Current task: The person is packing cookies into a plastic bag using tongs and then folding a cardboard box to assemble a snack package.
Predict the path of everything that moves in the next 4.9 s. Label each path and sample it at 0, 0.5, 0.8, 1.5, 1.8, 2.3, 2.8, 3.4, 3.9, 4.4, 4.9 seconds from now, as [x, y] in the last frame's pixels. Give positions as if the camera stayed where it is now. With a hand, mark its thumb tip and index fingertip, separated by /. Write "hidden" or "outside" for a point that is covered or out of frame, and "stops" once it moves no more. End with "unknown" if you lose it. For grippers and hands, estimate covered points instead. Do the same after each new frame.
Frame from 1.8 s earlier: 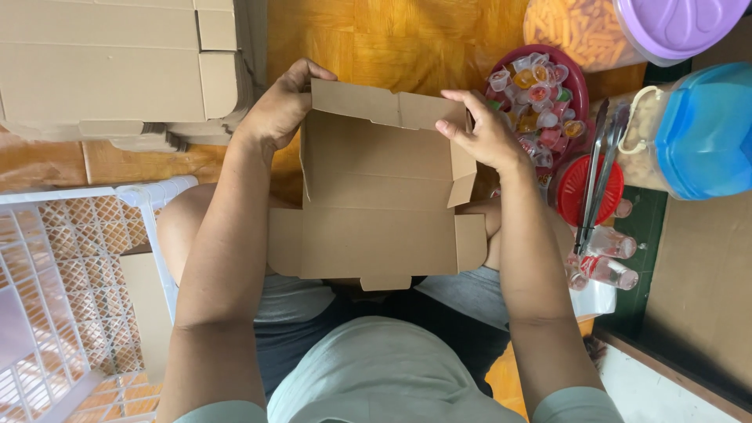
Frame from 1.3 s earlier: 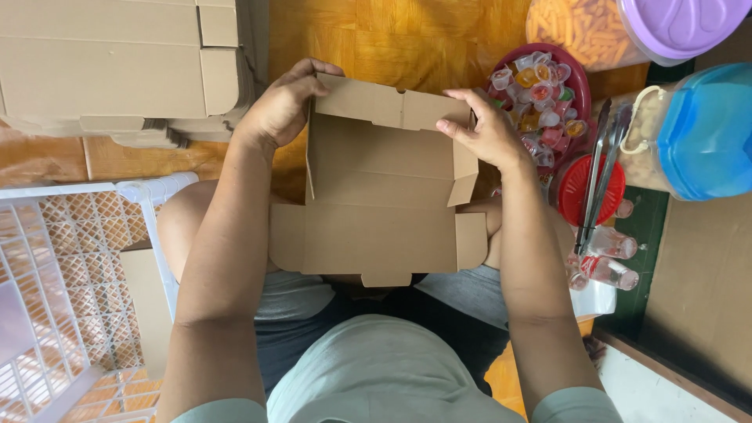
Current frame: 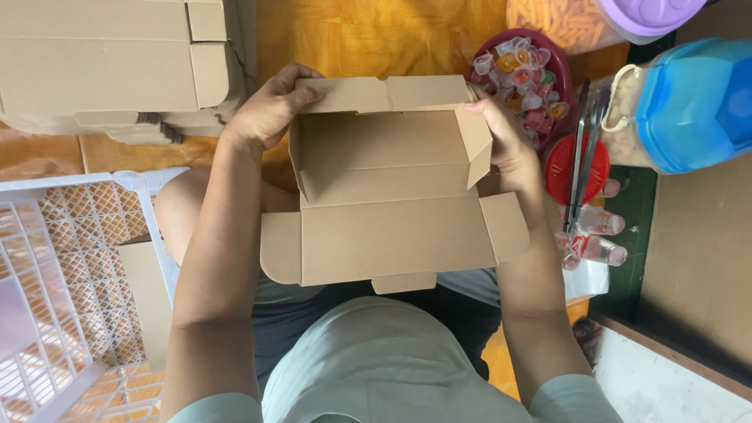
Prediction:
brown cardboard box: [390, 179] [396, 213] [391, 226] [394, 244] [390, 242] [379, 243] [378, 244] [384, 191] [370, 94] [383, 114] [378, 196]
left hand: [314, 94]/[323, 81] [321, 139]/[324, 115] [317, 156]/[323, 132] [338, 154]/[350, 140] [341, 149]/[359, 132] [367, 148]/[356, 140] [357, 150]/[361, 142] [324, 111]/[320, 89] [247, 83]/[243, 72] [218, 133]/[262, 122] [308, 197]/[319, 166]
right hand: [476, 108]/[453, 88] [471, 127]/[461, 101] [470, 139]/[468, 116] [431, 180]/[442, 156] [421, 171]/[436, 165] [412, 170]/[434, 166] [424, 173]/[422, 158] [454, 130]/[455, 91] [544, 125]/[492, 100] [472, 140]/[484, 100] [449, 166]/[445, 141]

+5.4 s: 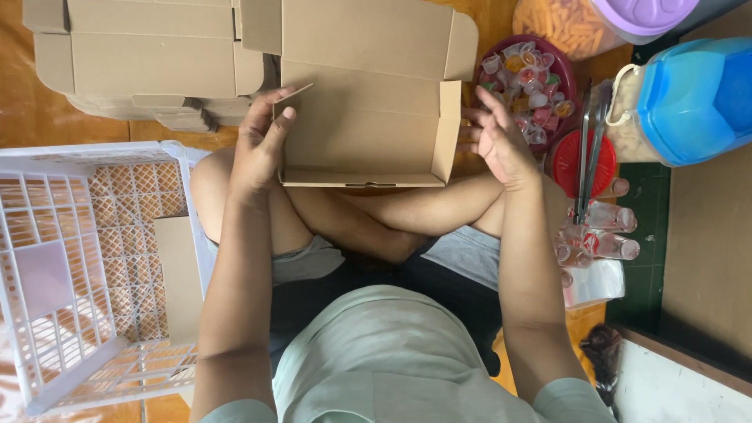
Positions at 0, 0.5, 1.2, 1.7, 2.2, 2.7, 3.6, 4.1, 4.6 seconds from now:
brown cardboard box: [367, 100] [374, 104] [372, 106] [370, 105] [366, 112] [366, 112] [360, 119] stops
left hand: [291, 111]/[292, 94] [302, 116]/[309, 106] [293, 106]/[307, 109] [291, 106]/[306, 117] [284, 103]/[284, 105] [281, 102]/[272, 78] [275, 101]/[269, 86] [268, 99]/[263, 86] [274, 98]/[264, 86]
right hand: [492, 121]/[480, 88] [465, 116]/[477, 78] [454, 130]/[485, 77] [449, 127]/[473, 83] [451, 124]/[470, 96] [448, 121]/[471, 92] [446, 128]/[466, 97] [456, 123]/[456, 115] [449, 125]/[448, 102]

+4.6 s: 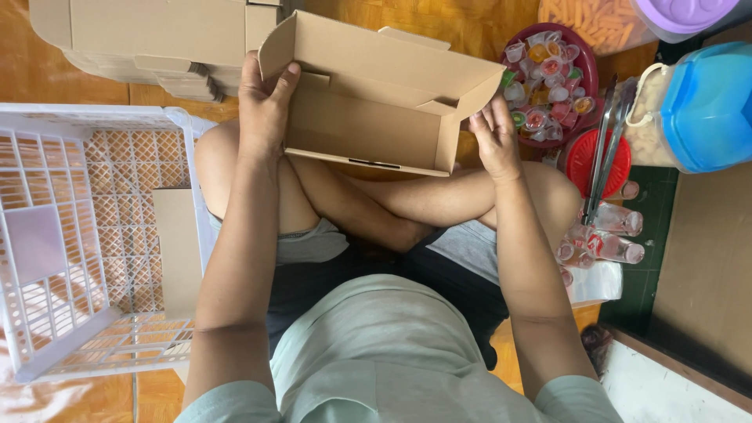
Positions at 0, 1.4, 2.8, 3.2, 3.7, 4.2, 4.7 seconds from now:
brown cardboard box: [376, 100] [375, 106] [379, 115] [386, 114] [386, 115] [374, 125] [374, 129]
left hand: [293, 70]/[284, 56] [284, 83]/[301, 60] [294, 71]/[307, 65] [299, 96]/[311, 68] [312, 102]/[322, 66] [287, 89]/[302, 87] [306, 84]/[307, 93]
right hand: [472, 116]/[474, 92] [471, 114]/[470, 98] [438, 113]/[449, 104] [445, 109]/[458, 100] [444, 115]/[454, 103] [431, 120]/[440, 114] [426, 129]/[443, 115]

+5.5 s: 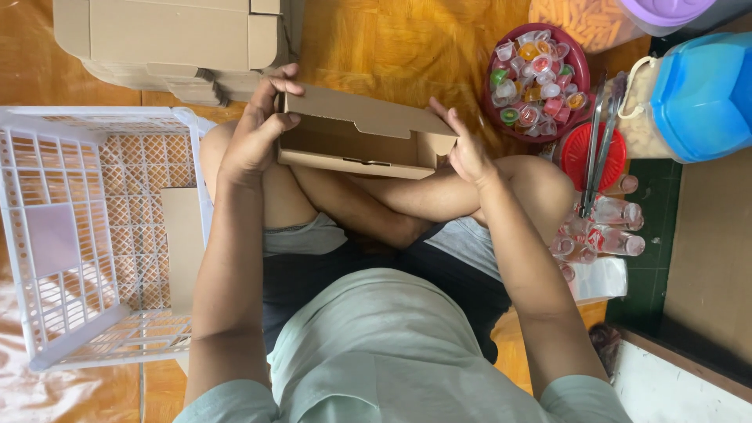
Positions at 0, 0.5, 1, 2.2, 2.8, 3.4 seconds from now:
brown cardboard box: [362, 132] [372, 119] [380, 115] [403, 33] [396, 41] [394, 55]
left hand: [291, 123]/[299, 96] [301, 136]/[309, 98] [297, 81]/[308, 75] outside outside/[323, 1] outside/[324, 18]
right hand: [454, 112]/[430, 102] [450, 115]/[435, 116] [459, 109]/[447, 95] [481, 37]/[499, 29] [451, 58]/[451, 59] [461, 56]/[456, 60]

